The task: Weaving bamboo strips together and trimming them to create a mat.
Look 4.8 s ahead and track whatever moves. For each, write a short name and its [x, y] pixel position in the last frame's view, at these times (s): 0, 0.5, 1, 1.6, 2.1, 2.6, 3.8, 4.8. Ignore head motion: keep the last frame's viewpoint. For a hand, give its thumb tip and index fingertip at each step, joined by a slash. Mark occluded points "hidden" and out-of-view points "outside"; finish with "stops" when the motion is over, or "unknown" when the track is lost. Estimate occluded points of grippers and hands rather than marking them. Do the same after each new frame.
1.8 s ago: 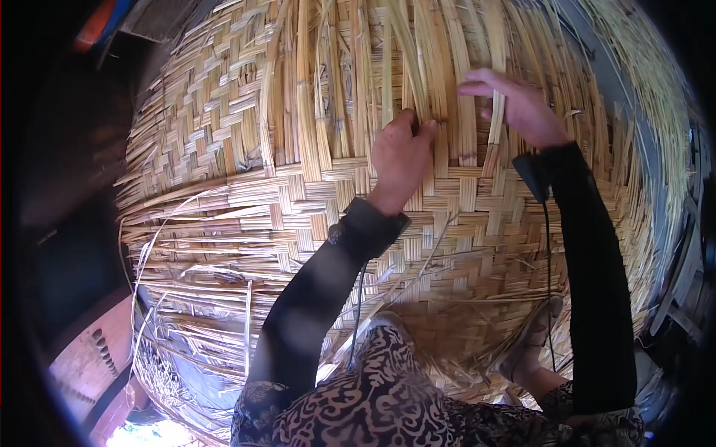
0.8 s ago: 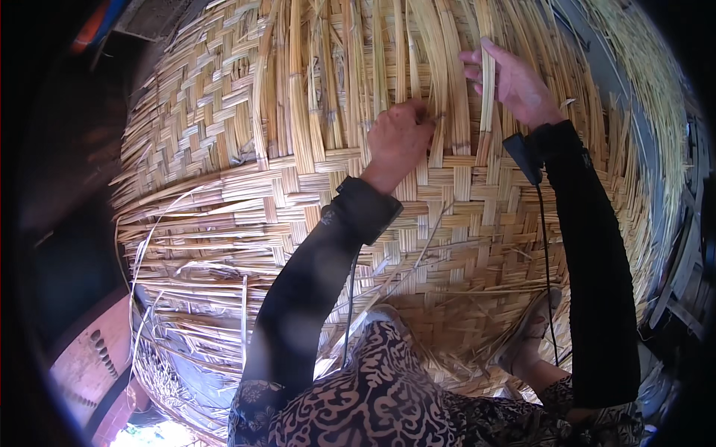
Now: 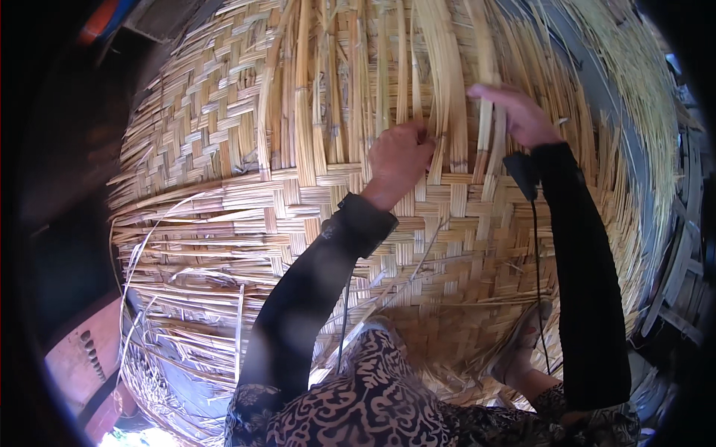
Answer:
flat tan bamboo strip: hidden [502, 167] [532, 179] [555, 160] [565, 161] [552, 162] hidden hidden
left hand: [428, 141]/[422, 146] [421, 153]/[423, 140] [430, 200]/[438, 163] unknown
right hand: [483, 90]/[473, 95] [541, 163]/[541, 154] [625, 209]/[612, 206] [587, 173]/[575, 169] [613, 156]/[606, 156] [587, 169]/[588, 173] [575, 139]/[568, 145] [603, 107]/[566, 89]

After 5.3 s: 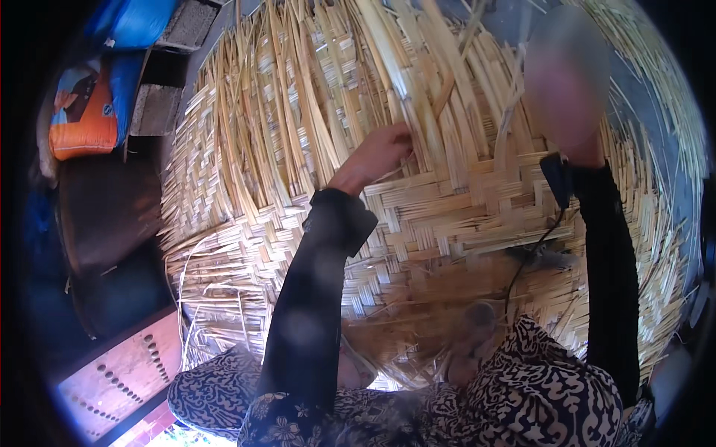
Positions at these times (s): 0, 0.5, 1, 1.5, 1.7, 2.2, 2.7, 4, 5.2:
flat tan bamboo strip: [447, 89] [453, 111] [544, 132] [540, 138] [539, 140] [540, 149] [531, 144] [531, 144] [465, 89]
left hand: [405, 150]/[421, 144] [400, 166]/[423, 144] [419, 152]/[429, 140] [407, 159]/[416, 143] [406, 140]/[407, 122] [478, 202]/[480, 199] [475, 220]/[478, 189] [396, 129]/[404, 120] [424, 138]/[429, 144]
right hand: [561, 78]/[537, 60] [490, 81]/[476, 90] [591, 118]/[586, 107] [524, 146]/[529, 141] [521, 149]/[527, 145] [525, 153]/[529, 150] [547, 262]/[548, 247] [578, 143]/[566, 136] [490, 72]/[483, 73]

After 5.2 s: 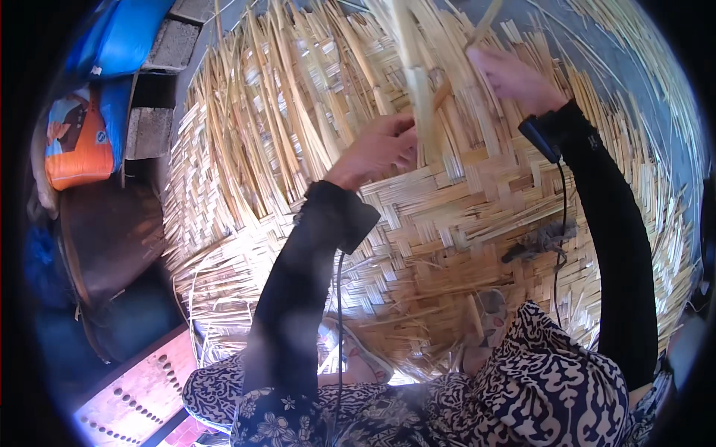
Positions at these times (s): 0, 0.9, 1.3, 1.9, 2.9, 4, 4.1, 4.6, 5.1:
flat tan bamboo strip: [453, 78] [454, 91] [527, 96] [564, 123] [591, 116] [556, 120] [561, 123] [560, 116] [559, 110]
dark metal shears: [537, 242] [537, 242] [537, 242] [537, 245] [606, 150] [512, 291] stops
short pale bamboo offcut: hidden hidden hidden hidden [640, 109] [555, 262] stops
left hand: [418, 131]/[424, 137] [398, 121]/[405, 119] [413, 139]/[427, 130] [468, 183]/[451, 146] [552, 125]/[554, 112] [535, 129]/[526, 118] [538, 128]/[526, 124] [523, 98]/[517, 99] [526, 124]/[525, 117]
right hand: [476, 59]/[470, 61] [440, 58]/[425, 65] [549, 79]/[548, 62] [542, 225]/[538, 218] [605, 136]/[596, 131] [574, 233]/[570, 235] [583, 173]/[584, 180] [542, 93]/[528, 85] [581, 77]/[579, 84]

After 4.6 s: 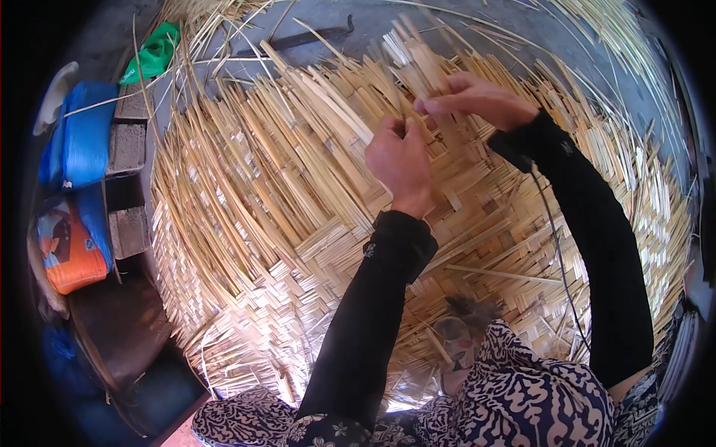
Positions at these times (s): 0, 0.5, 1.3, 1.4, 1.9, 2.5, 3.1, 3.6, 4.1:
thin pale bamboo strip: hidden hidden hidden hidden [636, 204] [636, 204] [636, 204] [637, 263] [600, 252]
left hand: [417, 123]/[413, 125] [437, 143]/[436, 135] [433, 149]/[434, 132] [437, 155]/[431, 129] [466, 205]/[449, 159] [415, 226]/[397, 184] [384, 236]/[387, 205] [359, 267]/[374, 252] [373, 277]/[377, 268]
right hand: [430, 112]/[422, 104] [488, 62]/[491, 70] [485, 82]/[482, 62] [491, 82]/[489, 63] [494, 145]/[474, 129] [435, 153]/[436, 153] [557, 246]/[562, 235] [610, 303]/[617, 305] [547, 280]/[557, 268]

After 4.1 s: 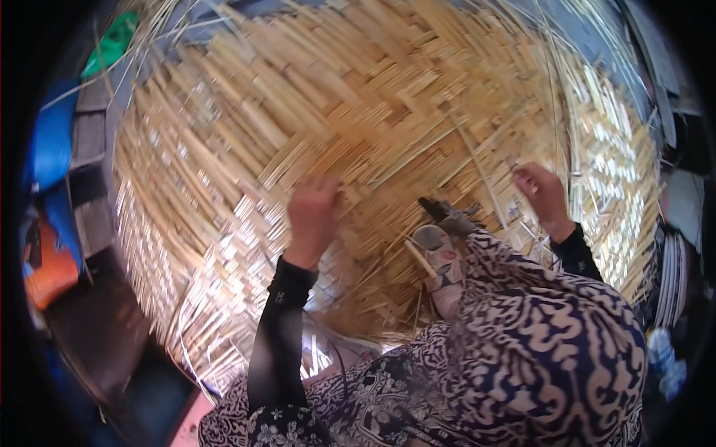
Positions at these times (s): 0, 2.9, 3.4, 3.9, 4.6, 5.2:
long bamboo strip: hidden hidden [255, 395] [276, 373] [279, 387] [283, 437]
right hand: [519, 181]/[527, 168] [376, 52]/[356, 58] unknown

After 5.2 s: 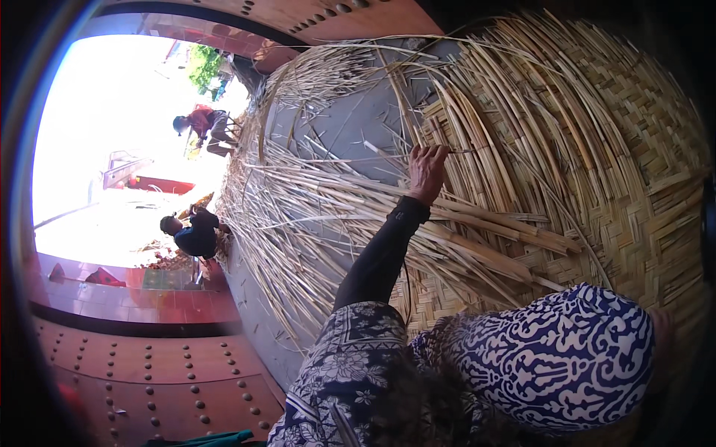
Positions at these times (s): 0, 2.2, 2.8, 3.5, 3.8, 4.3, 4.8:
long bamboo strip: [386, 156] [633, 376] [626, 401] [627, 403] [625, 401] [629, 386] [628, 396]
left hand: [442, 155]/[449, 151] [630, 412]/[632, 415] [627, 415]/[630, 416] [630, 413]/[631, 420] [624, 412]/[628, 412] [634, 400]/[628, 395] [611, 434]/[613, 435]
right hand: [650, 326]/[652, 310] outside outside outside outside outside [620, 436]/[620, 436]

